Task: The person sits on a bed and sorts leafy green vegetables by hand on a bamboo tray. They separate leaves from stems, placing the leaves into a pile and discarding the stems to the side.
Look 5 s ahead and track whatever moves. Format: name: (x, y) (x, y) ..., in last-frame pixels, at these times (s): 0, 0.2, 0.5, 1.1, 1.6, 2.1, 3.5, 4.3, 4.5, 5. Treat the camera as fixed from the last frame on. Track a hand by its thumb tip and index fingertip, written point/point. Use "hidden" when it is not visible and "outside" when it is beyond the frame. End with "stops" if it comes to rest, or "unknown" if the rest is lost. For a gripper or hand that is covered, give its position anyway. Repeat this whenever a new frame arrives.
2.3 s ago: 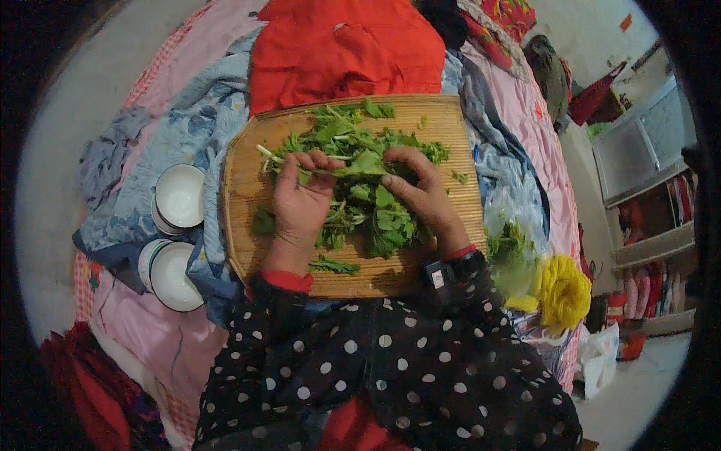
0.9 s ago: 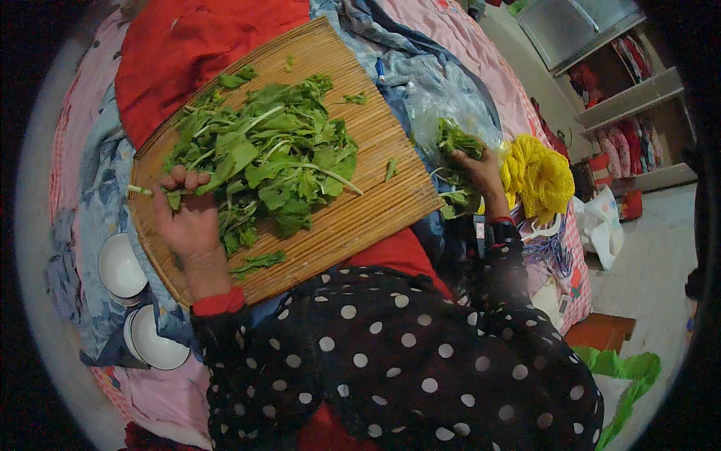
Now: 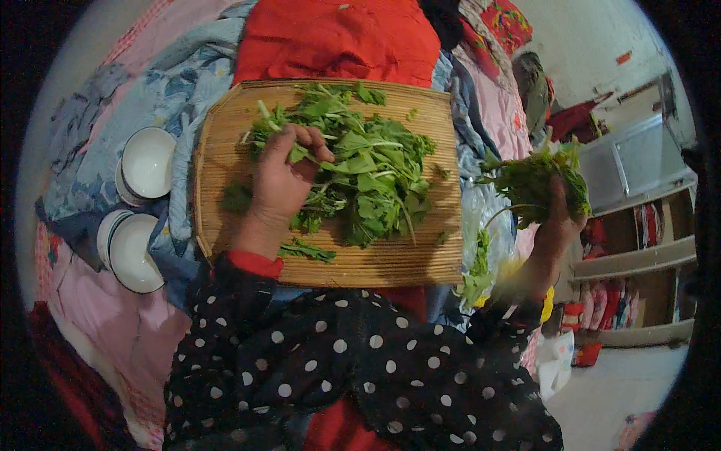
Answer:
bunch of leafy green stems: (299, 150) (301, 149) (305, 149) (305, 143) (289, 147) (290, 165) (296, 158) (300, 155) stops
handful of loose leafy greens: (537, 184) (431, 145) (368, 147) (371, 142) hidden hidden hidden hidden hidden hidden
left hand: (285, 130)/(301, 139) (289, 130)/(306, 141) (294, 133)/(308, 141) (306, 141)/(316, 133) (283, 138)/(294, 150) (274, 140)/(287, 160) (285, 148)/(301, 140) (310, 157)/(315, 140) (309, 151)/(317, 143) (328, 168)/(328, 136)
right hand: (551, 181)/(562, 170) (437, 162)/(451, 126) (367, 155)/(385, 122) (355, 168)/(373, 133) (334, 165)/(342, 135) (328, 164)/(329, 145) (339, 158)/(341, 134) (361, 153)/(367, 151) (370, 153)/(375, 150) (330, 148)/(337, 136)

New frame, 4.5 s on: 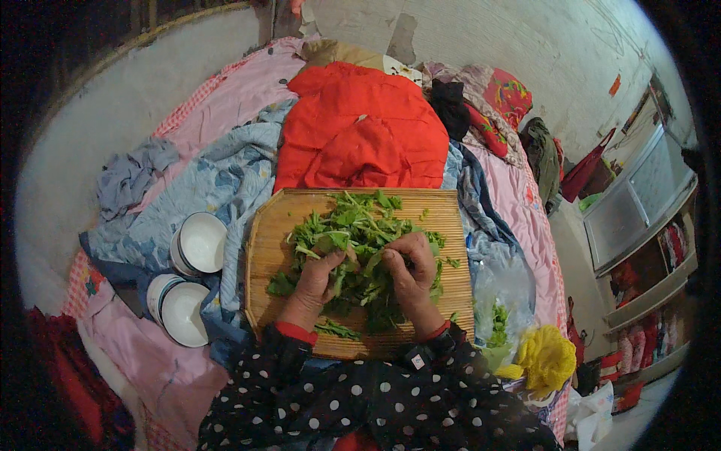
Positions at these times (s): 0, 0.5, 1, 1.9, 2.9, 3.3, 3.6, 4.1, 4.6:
left hand: (341, 250)/(347, 244) (356, 264)/(356, 239) (317, 245)/(334, 233) (338, 253)/(343, 236) (336, 255)/(343, 249) (330, 252)/(331, 257) (336, 252)/(337, 255) (342, 255)/(350, 243) (344, 265)/(349, 242)
right hand: (388, 252)/(391, 249) (357, 249)/(362, 239) (379, 258)/(381, 242) (394, 255)/(395, 240) (382, 249)/(384, 235) (389, 258)/(392, 246) (396, 258)/(398, 247) (393, 251)/(396, 244) (369, 259)/(371, 251)

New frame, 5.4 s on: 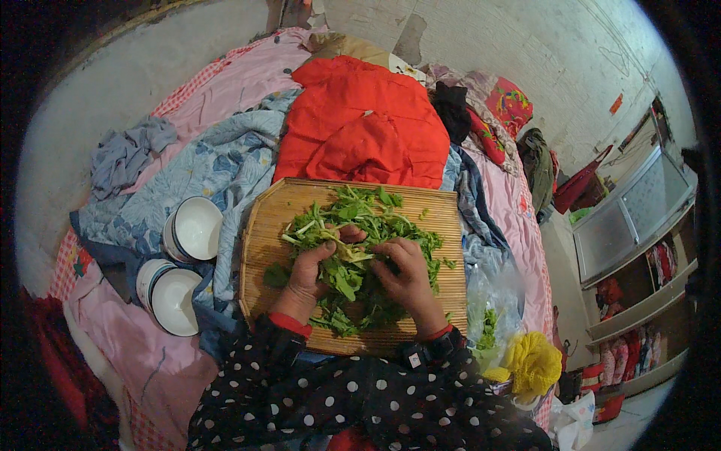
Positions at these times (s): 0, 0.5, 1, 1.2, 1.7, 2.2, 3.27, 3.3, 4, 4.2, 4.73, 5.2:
left hand: (333, 242)/(336, 230) (338, 252)/(344, 246) (348, 256)/(349, 231) (350, 256)/(351, 233) (333, 248)/(341, 236) (340, 246)/(345, 235) (355, 267)/(358, 238) (357, 268)/(360, 238) (345, 265)/(357, 246) (342, 260)/(351, 244) (343, 259)/(354, 241) (343, 261)/(351, 249)
right hand: (376, 265)/(379, 247) (402, 254)/(410, 242) (358, 255)/(357, 239) (360, 253)/(358, 239) (396, 257)/(397, 243) (399, 256)/(400, 243) (363, 248)/(368, 236) (363, 249)/(368, 236) (388, 255)/(389, 245) (392, 256)/(393, 247) (391, 262)/(389, 251) (413, 246)/(415, 239)

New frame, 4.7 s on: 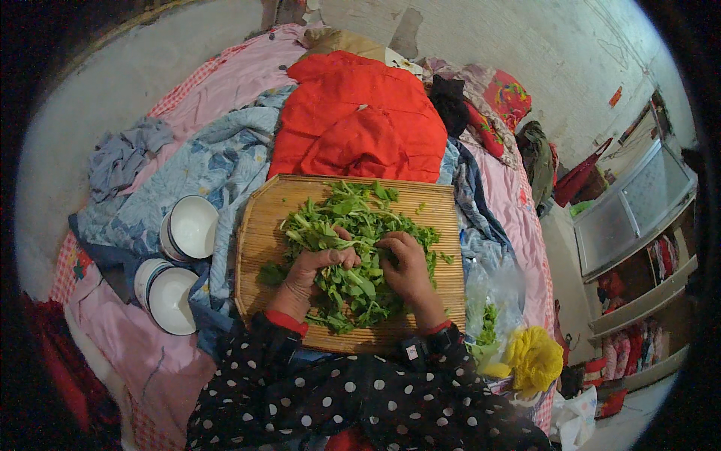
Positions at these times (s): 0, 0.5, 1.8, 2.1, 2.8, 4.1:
left hand: (337, 255)/(348, 236) (337, 257)/(345, 245) (325, 244)/(339, 241) (327, 251)/(342, 232) (333, 253)/(341, 246) (337, 254)/(347, 237)
right hand: (387, 257)/(385, 246) (408, 241)/(411, 234) (385, 254)/(387, 248) (405, 243)/(408, 237) (413, 239)/(417, 233) (380, 251)/(383, 244)

